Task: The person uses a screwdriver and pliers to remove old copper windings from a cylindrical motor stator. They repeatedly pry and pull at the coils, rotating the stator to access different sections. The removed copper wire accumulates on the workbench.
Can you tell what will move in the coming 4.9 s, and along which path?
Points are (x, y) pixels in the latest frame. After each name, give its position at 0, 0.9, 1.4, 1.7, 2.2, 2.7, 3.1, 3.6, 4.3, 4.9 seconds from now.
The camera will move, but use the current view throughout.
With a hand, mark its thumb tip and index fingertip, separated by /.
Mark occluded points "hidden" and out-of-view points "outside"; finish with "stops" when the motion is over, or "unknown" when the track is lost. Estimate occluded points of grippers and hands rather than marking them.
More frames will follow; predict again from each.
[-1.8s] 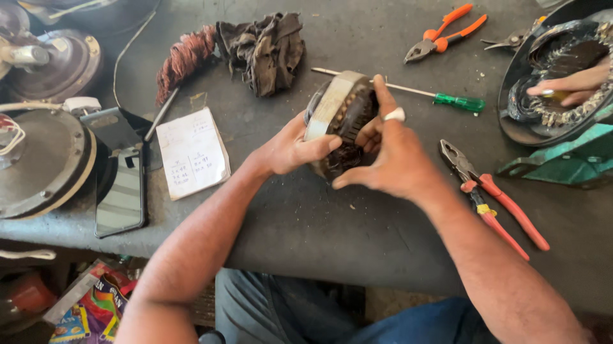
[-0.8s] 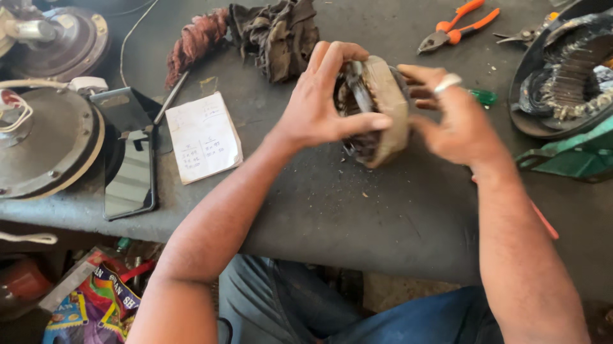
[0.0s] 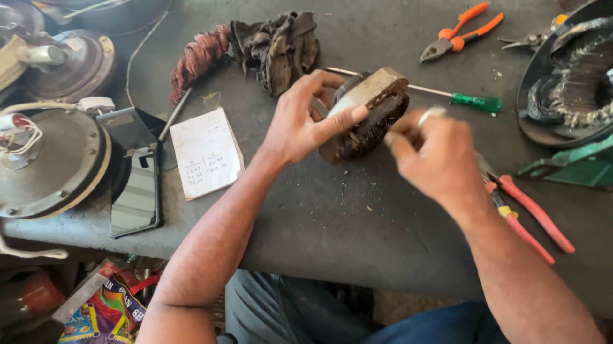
motor stator with old copper windings: (366, 115) (363, 111) (362, 114) (362, 115) (363, 114) (361, 121) (355, 105) (364, 115) stops
small yellow screwdriver: hidden hidden (502, 66) (502, 66) (502, 66) (502, 66) (490, 73) (479, 79) (390, 168) (424, 181)
left hand: (356, 113)/(340, 82) (347, 114)/(363, 98) (347, 123)/(360, 105) (348, 122)/(361, 93) (348, 123)/(359, 95) (353, 133)/(344, 112) (340, 107)/(338, 58) (350, 104)/(356, 61) (359, 145)/(372, 74) (359, 108)/(359, 64)
right hand: (394, 137)/(400, 131) (374, 149)/(370, 122) (388, 146)/(379, 133) (388, 145)/(377, 126) (369, 167)/(371, 156) (355, 167)/(359, 154) (482, 72)/(470, 61) (483, 39)/(482, 30) (399, 167)/(401, 148) (436, 172)/(437, 161)

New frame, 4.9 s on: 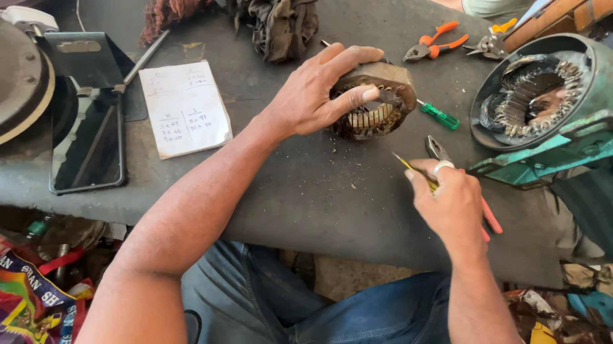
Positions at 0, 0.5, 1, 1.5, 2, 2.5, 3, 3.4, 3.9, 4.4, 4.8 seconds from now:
motor stator with old copper windings: (374, 100) (361, 94) (342, 67) (341, 68) (353, 134) (351, 129) (351, 132) (349, 131) (352, 145) (359, 165) (361, 170)
long green-handled screwdriver: (420, 102) (417, 99) (455, 135) (428, 179) (404, 269) (399, 273) (393, 266) (384, 269) (388, 269) (415, 283) (405, 267)
small yellow screwdriver: (415, 172) (426, 183) stops
left hand: (370, 94)/(373, 53) (354, 57)/(365, 45) (314, 15)/(323, 18) (308, 15)/(324, 27) (348, 68)/(356, 86) (345, 68)/(351, 90) (346, 72)/(355, 93) (344, 73)/(353, 93) (352, 85)/(363, 101) (380, 129)/(386, 127) (379, 137)/(386, 131)
right hand: (411, 169)/(411, 159) (432, 120)/(438, 100) (488, 194)/(487, 173) (459, 227)/(465, 205) (425, 323)/(431, 301) (411, 328)/(411, 305) (406, 315)/(384, 298) (403, 317)/(384, 301) (407, 312)/(397, 292) (456, 329)/(446, 302) (434, 303)/(427, 282)

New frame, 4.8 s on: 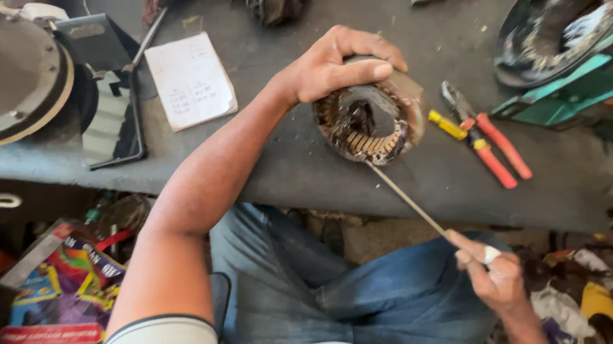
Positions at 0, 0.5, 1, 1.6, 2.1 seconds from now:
motor stator with old copper windings: (370, 113) (369, 116) (383, 125) (371, 125) (397, 132)
long green-handled screwdriver: (425, 216) (429, 222) (450, 232) (437, 229) (450, 237)
left hand: (385, 72)/(394, 68) (393, 91)/(402, 80) (408, 121)/(415, 98) (396, 109)/(404, 95) (427, 139)/(433, 112)
right hand: (459, 252)/(451, 231) (467, 261)/(459, 238) (507, 279)/(491, 254) (473, 266)/(462, 239) (508, 292)/(487, 252)

